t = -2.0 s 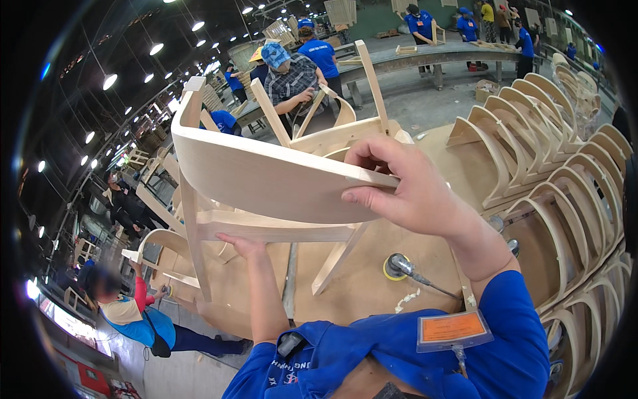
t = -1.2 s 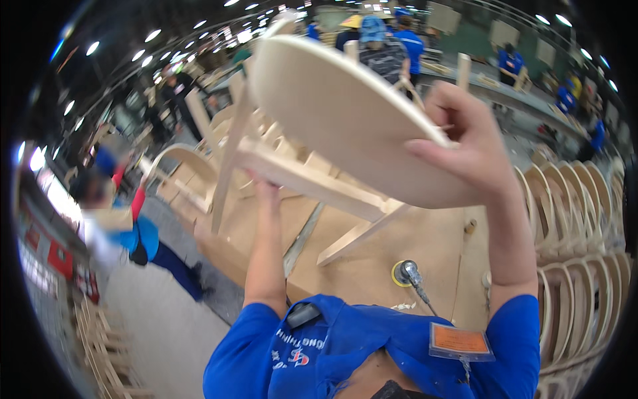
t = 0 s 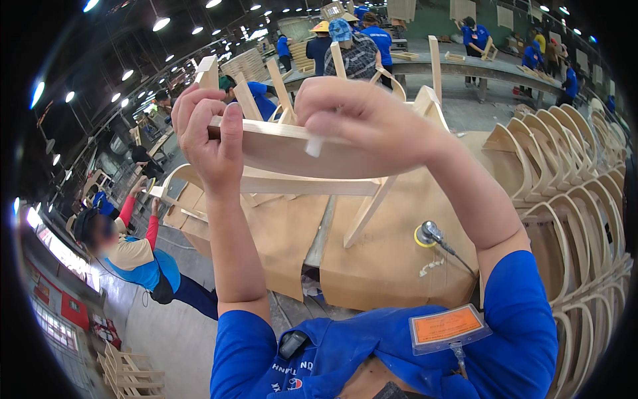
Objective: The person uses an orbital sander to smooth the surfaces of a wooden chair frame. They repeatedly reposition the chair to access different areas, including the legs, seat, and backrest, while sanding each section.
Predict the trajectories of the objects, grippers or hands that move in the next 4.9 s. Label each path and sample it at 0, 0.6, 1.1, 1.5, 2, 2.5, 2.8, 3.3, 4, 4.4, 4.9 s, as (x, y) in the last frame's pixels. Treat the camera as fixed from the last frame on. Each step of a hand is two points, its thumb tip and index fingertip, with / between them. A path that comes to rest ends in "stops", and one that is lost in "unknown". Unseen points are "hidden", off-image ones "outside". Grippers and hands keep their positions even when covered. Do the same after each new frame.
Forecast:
wooden chair frame with curved backrest: (284, 155) (279, 205) (384, 204) (395, 186) (415, 160) (422, 153) (413, 210) (382, 341) (388, 378) (395, 375) (391, 384)
orbital sander with yellow pad: (429, 233) (429, 233) (429, 233) (429, 233) (427, 238) (436, 250) (506, 247) outside outside outside (498, 369)
small white piece of tape: (314, 147) (289, 234) (490, 176) hidden hidden hidden hidden hidden hidden hidden hidden
left hand: (234, 106)/(229, 104) (231, 157)/(216, 170) (295, 143)/(259, 143) (293, 97)/(265, 108) (358, 84)/(306, 92) (393, 107)/(324, 98) (367, 197)/(322, 159) (377, 339)/(327, 344) (388, 381)/(350, 388) (383, 379)/(342, 389) (385, 388)/(344, 396)
right hand: (322, 112)/(326, 123) (356, 247)/(332, 227) (504, 184)/(500, 172) (510, 195)/(511, 205) (428, 241)/(432, 225) (433, 255)/(437, 234) (496, 255)/(511, 226) (462, 369)/(494, 347) (460, 383)/(496, 370) (489, 355)/(532, 329) (489, 341)/(525, 315)

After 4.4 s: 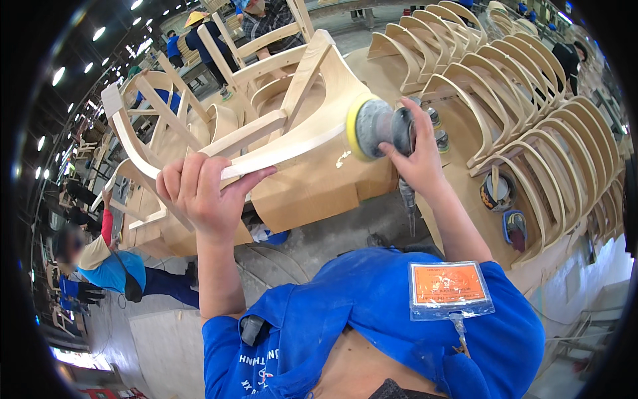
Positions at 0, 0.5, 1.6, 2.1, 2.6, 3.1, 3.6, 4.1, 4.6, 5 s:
wooden chair frame with curved backrest: (269, 152) (270, 158) (267, 229) (257, 231) (262, 219) (246, 222) (209, 107) (273, 44) (275, 94) (219, 189)
orbital sander with yellow pad: (381, 128) (378, 129) hidden hidden hidden hidden (352, 132) stops
left hand: (269, 171)/(227, 169) (273, 176)/(230, 174) (177, 219)/(150, 233) (151, 207)/(124, 206) (136, 186)/(115, 189) (133, 192)/(121, 201) (166, 152)/(141, 166) (221, 113)/(225, 114) (175, 107)/(167, 118) (174, 134)/(161, 137)
right hand: (382, 146)/(399, 100) (384, 145)/(395, 103) (363, 146)/(366, 130) (350, 139)/(349, 127) (340, 115)/(339, 104) (343, 63)/(343, 42) (282, 94)/(276, 80) (352, 70)/(355, 51) (317, 73)/(318, 55) (245, 155)/(253, 164)

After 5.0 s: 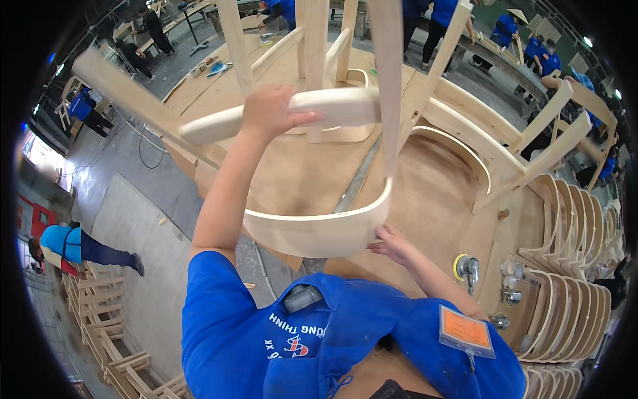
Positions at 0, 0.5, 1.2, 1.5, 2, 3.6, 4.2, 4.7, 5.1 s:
wooden chair frame with curved backrest: (314, 229) (273, 154) (264, 141) stops
wooden chair frame with curved backrest: (459, 140) (459, 140) (459, 140) (459, 140) (465, 146) (478, 238) (473, 237) (450, 263) (451, 254)
orbital sander with yellow pad: (467, 267) (467, 267) (467, 267) (463, 265) (459, 267) (421, 257) (417, 266) (441, 222) (432, 236)
left hand: (316, 120)/(290, 102) (295, 123)/(283, 105) (296, 136)/(282, 127) (418, 183)/(416, 185) (491, 156)/(484, 154) (420, 291)/(418, 251) (391, 289)/(393, 266) (359, 281)/(351, 275) (360, 283)/(352, 279)
right hand: (377, 224)/(371, 227) (312, 194)/(311, 206) (400, 238)/(401, 238) (454, 265)/(469, 250) (453, 275)/(461, 259) (405, 263)/(396, 245) (407, 273)/(396, 253) (435, 220)/(433, 206) (427, 237)/(422, 217)

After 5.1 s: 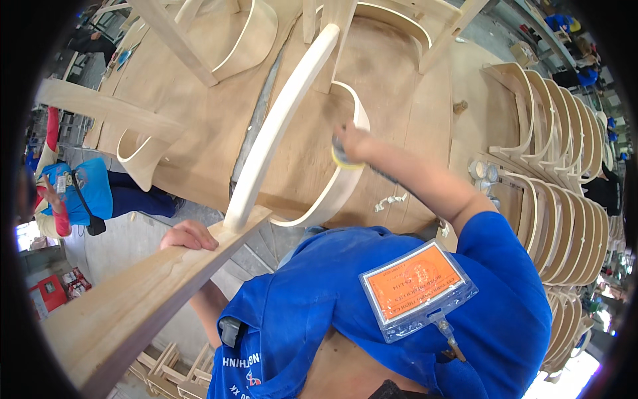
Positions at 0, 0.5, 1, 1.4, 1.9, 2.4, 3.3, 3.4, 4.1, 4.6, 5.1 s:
wooden chair frame with curved backrest: (341, 180) (344, 159) (347, 171) (337, 161) (331, 159) (350, 150) (348, 151) (344, 149) (335, 155) (341, 156) (358, 156)
orbital sander with yellow pad: (347, 150) (357, 94) (355, 139) (410, 177) (423, 163) (423, 153) (423, 153) (423, 153) (423, 153) (423, 153) (416, 148)
left hand: (188, 256)/(197, 246) (189, 259)/(197, 251) (165, 262)/(178, 251) (142, 247)/(155, 242) (128, 245)/(144, 238) (142, 267)/(168, 251) (222, 258)/(234, 255) (224, 258)/(236, 255) (225, 252)/(236, 251) (228, 254)/(238, 251) (230, 250)/(243, 250)
right hand: (350, 149)/(340, 127) (361, 95)/(350, 79) (358, 142)/(346, 124) (411, 185)/(412, 159) (414, 162)/(422, 146) (381, 128)/(377, 133) (385, 109)/(385, 113) (384, 108)/(383, 114) (395, 140)/(398, 143) (402, 184)/(411, 173) (424, 154)/(427, 128)

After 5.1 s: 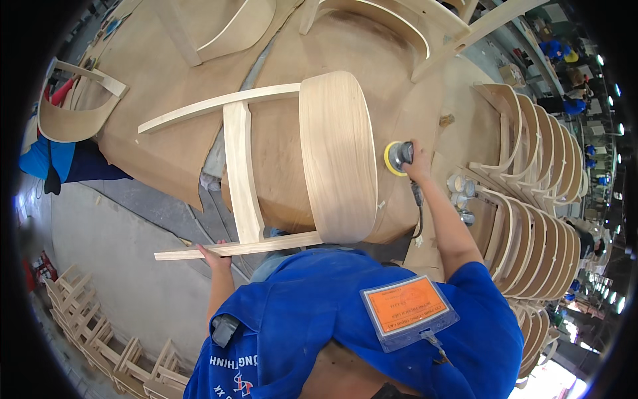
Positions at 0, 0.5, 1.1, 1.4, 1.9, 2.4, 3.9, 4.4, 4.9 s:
wooden chair frame with curved backrest: (337, 158) (345, 155) (358, 158) (364, 158) (369, 164) (369, 149) (349, 166) (356, 158) (359, 135)
orbital sander with yellow pad: (401, 157) (356, 200) (343, 74) (330, 112) (315, 98) (324, 68) (327, 170) (329, 188) (391, 206)
left hand: (197, 244)/(210, 245) (205, 240)/(215, 243) (207, 241)/(219, 242) (209, 243)/(220, 245) (210, 248)/(222, 248) (213, 248)/(225, 248) (259, 234)/(268, 231) (246, 238)/(262, 228) (225, 231)/(245, 207)
right hand: (407, 164)/(413, 138) (372, 220)/(335, 213) (350, 72)/(327, 57) (346, 115)/(319, 101) (331, 104)/(304, 92) (328, 69)/(310, 64) (337, 174)/(307, 161) (340, 185)/(302, 167) (393, 212)/(370, 208)

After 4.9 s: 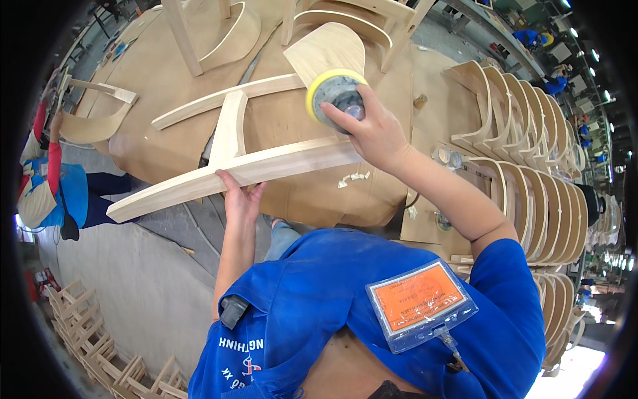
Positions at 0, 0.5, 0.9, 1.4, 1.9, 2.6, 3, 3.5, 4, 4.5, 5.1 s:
wooden chair frame with curved backrest: (324, 90) (323, 75) (333, 124) (321, 131) (317, 130) (325, 48) (321, 66) (324, 52) (356, 5) outside outside
orbital sander with yellow pad: (339, 100) (340, 84) (322, 76) (399, 111) (377, 155) (384, 153) stops
left hand: (216, 170)/(236, 164) (216, 170)/(237, 161) (241, 214)/(257, 203) (260, 206)/(271, 210) (254, 209)/(264, 216) (235, 128)/(242, 136) (292, 135)/(291, 101) (281, 109)/(289, 70) outside unknown
right hand: (353, 124)/(325, 108) (351, 106)/(324, 83) (323, 72)/(300, 61) (404, 116)/(409, 92) (380, 163)/(388, 142) (347, 89)/(348, 80) (344, 104)/(342, 99) (316, 85)/(323, 68) (333, 148)/(339, 142) (410, 97)/(411, 89) (430, 68)/(436, 62)

